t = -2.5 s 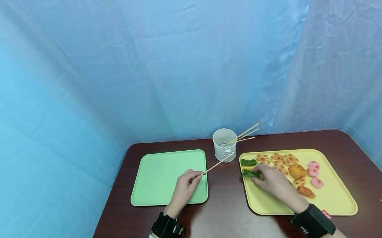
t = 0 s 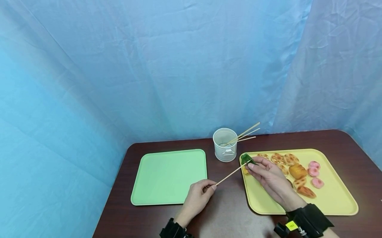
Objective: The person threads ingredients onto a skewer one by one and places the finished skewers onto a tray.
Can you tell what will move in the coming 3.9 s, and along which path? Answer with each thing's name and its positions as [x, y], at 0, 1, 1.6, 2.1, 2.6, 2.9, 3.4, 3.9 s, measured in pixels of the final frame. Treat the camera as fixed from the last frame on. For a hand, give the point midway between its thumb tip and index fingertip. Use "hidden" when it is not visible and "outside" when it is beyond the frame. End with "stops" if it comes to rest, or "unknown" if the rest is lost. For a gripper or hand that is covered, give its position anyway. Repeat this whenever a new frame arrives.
bamboo skewer: [220, 182] [225, 183] [232, 178] [233, 175] [233, 175] [234, 175] [228, 177] [224, 178]
green pepper piece: [249, 160] [244, 163] [240, 167] [236, 173] [232, 177] [231, 179] [225, 182] [222, 183]
left hand: [217, 185] [224, 187] [230, 185] [231, 183] [232, 184] [231, 184] [224, 187] [221, 187]
right hand: [250, 162] [248, 161] [242, 163] [238, 167] [235, 172] [234, 173] [258, 162] [252, 166]

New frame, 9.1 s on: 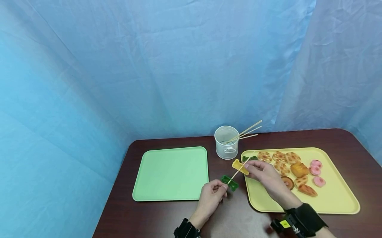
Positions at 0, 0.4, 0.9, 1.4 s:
yellow pepper piece: [241, 167] [237, 171] [234, 174] [230, 174]
right hand: [244, 165] [240, 168] [241, 167] [252, 153]

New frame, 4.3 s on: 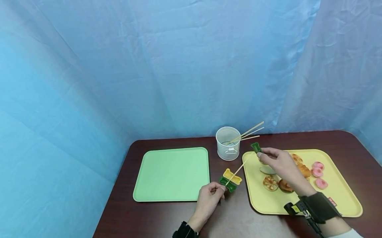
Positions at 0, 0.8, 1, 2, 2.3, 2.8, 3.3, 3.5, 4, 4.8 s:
bamboo skewer: [229, 180] [229, 181] [229, 181] [231, 178] [231, 178] [232, 178] [233, 179] [233, 178] [208, 173] [162, 164]
green pepper piece: [228, 184] [228, 184] [228, 184] [229, 183] [229, 183] [230, 183] [231, 183] [231, 183] [206, 176] [161, 168]
yellow pepper piece: [232, 177] [232, 177] [232, 177] [234, 175] [234, 175] [235, 175] [236, 175] [235, 175] [211, 170] [163, 161]
green pepper piece: [257, 149] [254, 151] [253, 152] [249, 155] [245, 160] [242, 165] [241, 169] [240, 168] [217, 162] [166, 154]
left hand: [226, 189] [226, 189] [226, 189] [227, 187] [227, 187] [229, 187] [230, 187] [229, 187] [205, 180] [161, 173]
right hand: [259, 151] [256, 153] [255, 154] [253, 153] [249, 158] [247, 163] [244, 166] [244, 165] [252, 164] [252, 165]

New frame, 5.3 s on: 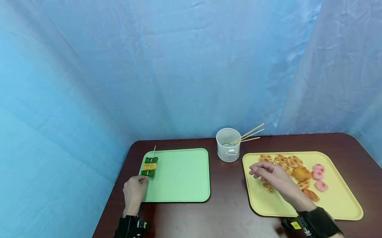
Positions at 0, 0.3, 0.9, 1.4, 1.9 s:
left hand: [149, 178] [149, 180] [149, 181] [158, 166] [184, 160]
right hand: [252, 168] [252, 167] [253, 168] [258, 156] [257, 139]

